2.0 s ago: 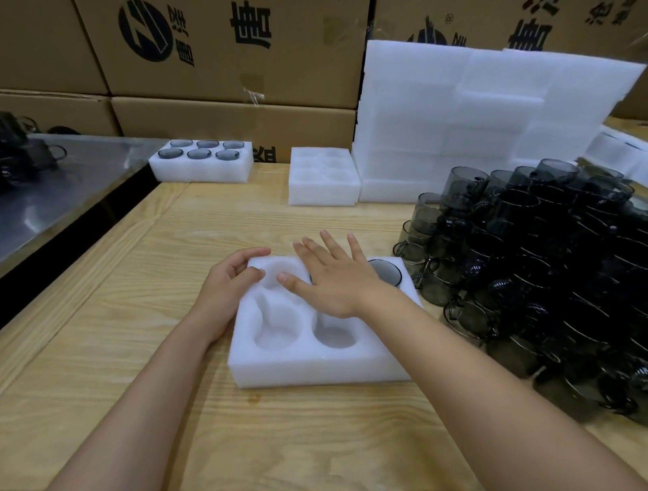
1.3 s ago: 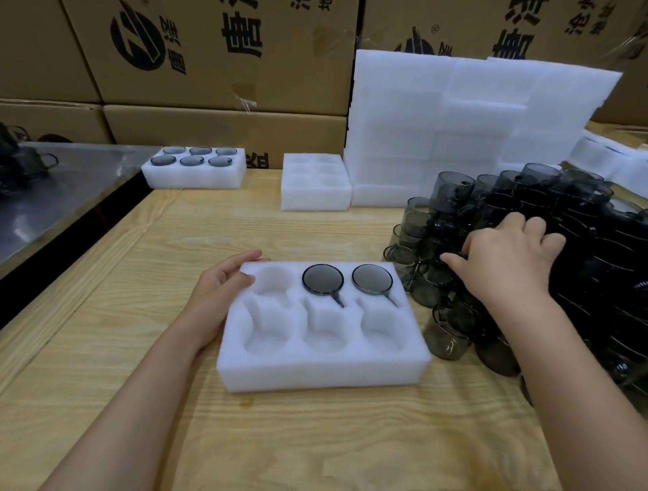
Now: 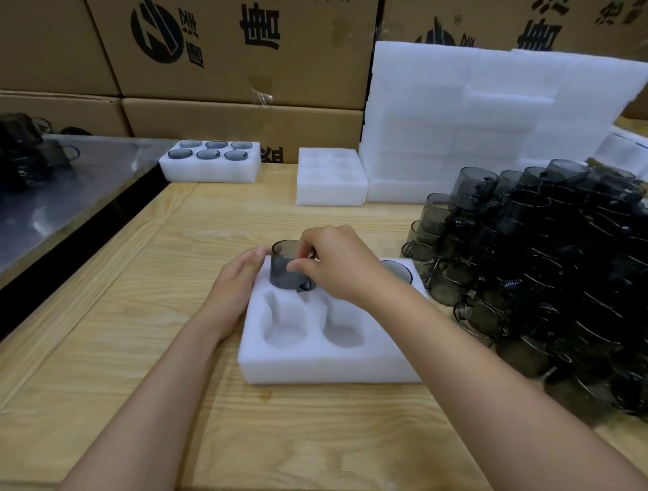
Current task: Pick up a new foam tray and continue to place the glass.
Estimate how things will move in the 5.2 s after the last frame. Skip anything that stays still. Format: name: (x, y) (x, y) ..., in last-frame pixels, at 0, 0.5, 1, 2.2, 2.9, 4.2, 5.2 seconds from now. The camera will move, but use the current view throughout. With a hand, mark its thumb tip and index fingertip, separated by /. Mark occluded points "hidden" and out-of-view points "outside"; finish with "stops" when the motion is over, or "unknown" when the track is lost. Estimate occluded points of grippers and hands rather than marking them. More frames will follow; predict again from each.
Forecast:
smoky glass mug: hidden hidden hidden (436, 242) (405, 318) hidden (404, 323)
smoky glass mug: (478, 318) (478, 318) (478, 318) (478, 318) (478, 318) (478, 318) (464, 316)
left hand: (265, 247)/(286, 252) (278, 265)/(284, 249) (278, 268)/(283, 247) stops
right hand: (288, 262)/(301, 266) (284, 281)/(294, 277) (280, 297)/(293, 258) (434, 226)/(460, 255) (380, 281)/(396, 290) (332, 286)/(331, 253) (455, 342)/(465, 335)

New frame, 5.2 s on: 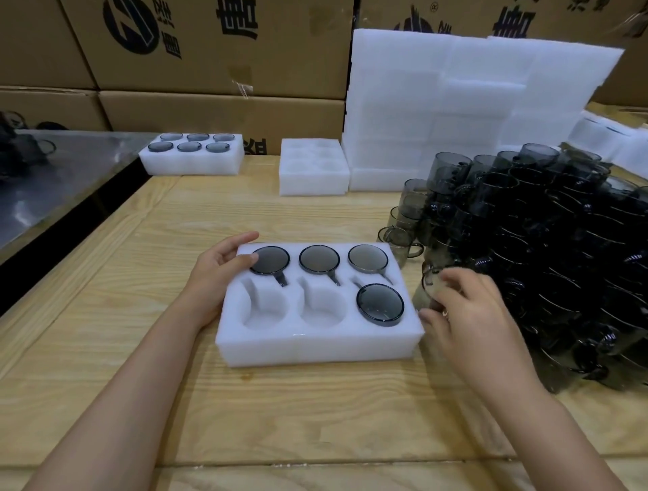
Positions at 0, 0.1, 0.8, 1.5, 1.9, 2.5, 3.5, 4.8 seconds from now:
smoky glass mug: (435, 294) (438, 272) (320, 297) (321, 310) (322, 308) stops
left hand: (256, 257)/(261, 234) (256, 257)/(261, 234) (256, 258)/(261, 234) (240, 244)/(252, 232) (252, 252)/(258, 234) (252, 255)/(259, 235) (252, 258)/(258, 237) (291, 256)/(311, 244)
right hand: (429, 319)/(438, 313) (433, 295)/(444, 293) (309, 307)/(320, 312) (255, 262)/(261, 238) (253, 285)/(257, 256) (511, 260)/(514, 262) (236, 262)/(269, 274) (246, 303)/(236, 259)

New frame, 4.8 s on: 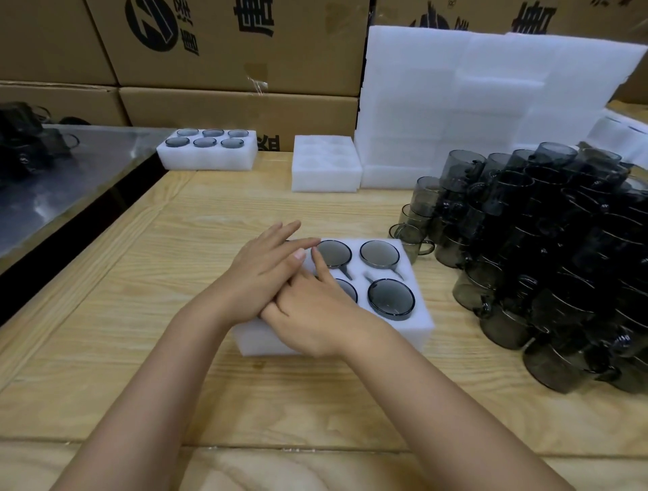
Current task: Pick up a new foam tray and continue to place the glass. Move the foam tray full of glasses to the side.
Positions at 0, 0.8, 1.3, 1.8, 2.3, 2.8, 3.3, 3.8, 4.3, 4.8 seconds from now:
white foam tray: (332, 298) (332, 298) (332, 298) (332, 294) (324, 286) (266, 237) (198, 175) (187, 167) stops
white foam tray: (326, 162) (326, 162) (326, 162) (326, 162) (326, 162) (326, 162) (326, 162) (326, 162) (326, 160) (321, 195)
smoky glass mug: (281, 253) (281, 253) (281, 253) (285, 252) (280, 247) (232, 207) (174, 157) (170, 150) stops
smoky glass mug: (391, 299) (391, 299) (391, 299) (391, 298) (383, 291) (315, 237) (233, 172) (218, 169) stops
smoky glass mug: (342, 294) (342, 294) (342, 294) (334, 298) (327, 289) (264, 234) (197, 170) (185, 164) stops
smoky glass mug: hidden hidden (278, 297) (281, 299) (272, 288) (221, 238) (162, 174) (152, 163) stops
left hand: (303, 249)/(323, 238) (322, 268)/(311, 234) (268, 232)/(245, 210) (290, 248)/(270, 217) (272, 255)/(251, 220) (309, 288)/(304, 253) (210, 200)/(223, 181) (198, 189)/(205, 172) (319, 188)/(318, 163) (326, 215)/(326, 184)
right hand: (260, 294)/(250, 251) (323, 268)/(322, 236) (380, 255)/(378, 245) (408, 266)/(399, 256) (413, 266)/(395, 257) (375, 243)/(354, 240) (348, 242)/(332, 240) (336, 244)/(322, 244) (332, 248)/(321, 244) (338, 250)/(340, 239)

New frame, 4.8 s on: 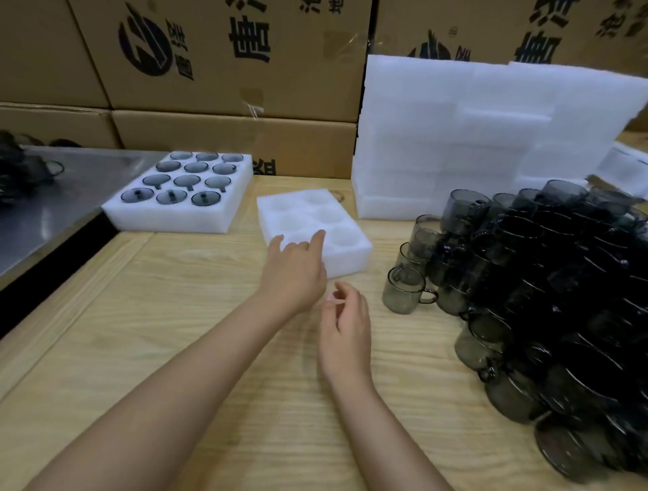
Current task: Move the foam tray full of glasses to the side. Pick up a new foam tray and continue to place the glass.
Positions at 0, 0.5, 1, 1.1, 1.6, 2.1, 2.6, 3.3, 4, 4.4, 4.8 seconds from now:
white foam tray: (313, 233) (298, 315) (302, 356) (312, 356) (313, 362) (317, 364) (324, 351) (329, 363) stops
smoky glass mug: (404, 290) (404, 290) (404, 290) (404, 290) (404, 290) (414, 304) (415, 252) (376, 310) (377, 314) stops
left hand: (318, 256)/(319, 222) (274, 255)/(281, 238) (229, 277)/(236, 260) (253, 296)/(260, 266) (246, 320)/(269, 277) (242, 306)/(271, 280) (244, 307)/(268, 279) (255, 306)/(273, 282) stops
right hand: (329, 298)/(332, 283) (353, 333)/(347, 321) (384, 350)/(378, 352) (396, 345)/(390, 352) (426, 302)/(403, 257) (394, 305)/(409, 280) (398, 233)/(420, 225) (359, 288)/(381, 294) (338, 299)/(344, 271) (447, 210)/(461, 190) (464, 218)/(476, 208)

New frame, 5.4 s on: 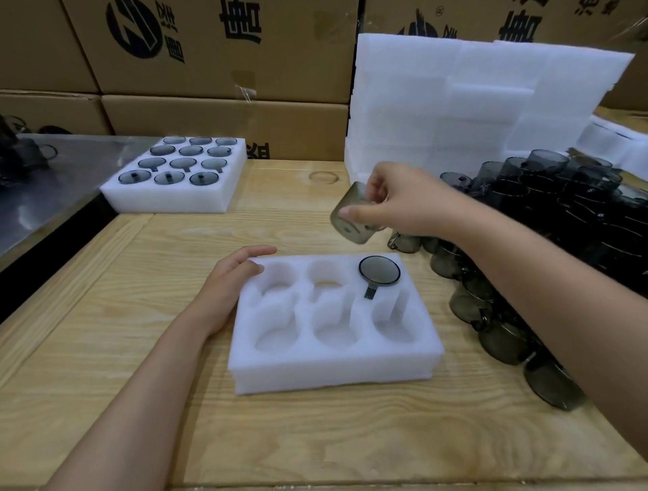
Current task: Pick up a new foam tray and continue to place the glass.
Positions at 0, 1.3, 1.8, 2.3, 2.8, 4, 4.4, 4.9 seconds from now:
smoky glass mug: (357, 214) (329, 269) (328, 274) (327, 275) (331, 271) stops
smoky glass mug: (420, 203) (420, 203) (420, 203) (420, 203) (420, 203) (350, 203) (267, 261) (275, 272)
left hand: (261, 270)/(280, 250) (262, 270)/(280, 251) (261, 269)/(280, 251) (265, 268)/(281, 251) (262, 270)/(280, 251) (262, 269)/(280, 252) (258, 265)/(271, 267) (256, 265)/(270, 270)
right hand: (338, 213)/(369, 201) (306, 249)/(327, 250) (293, 266)/(304, 235) (296, 235)/(307, 247) (317, 223)/(323, 216) (336, 185)/(353, 182) (237, 237)/(263, 235) (247, 257)/(262, 249)

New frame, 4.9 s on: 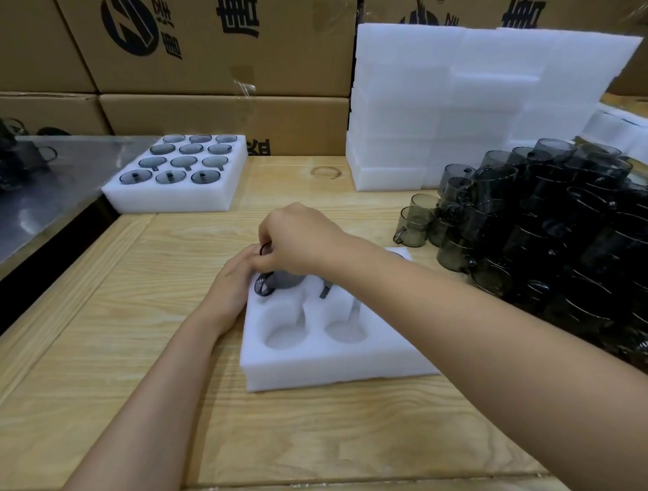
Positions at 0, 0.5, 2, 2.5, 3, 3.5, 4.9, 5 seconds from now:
smoky glass mug: hidden hidden (496, 190) (488, 197) (466, 220) (449, 272) (419, 309) (418, 310)
left hand: (262, 263)/(277, 268) (264, 244)/(283, 234) (301, 230)/(301, 238) (259, 246)/(273, 244) (266, 261)/(274, 245) (269, 260)/(275, 244) (273, 267)/(276, 244) (273, 267)/(276, 245)
right hand: (253, 255)/(268, 246) (258, 267)/(265, 236) (307, 244)/(299, 242) (491, 196)/(478, 171) (447, 204)/(458, 206) (463, 237)/(435, 256) (413, 289)/(405, 258) (411, 248)/(400, 218)

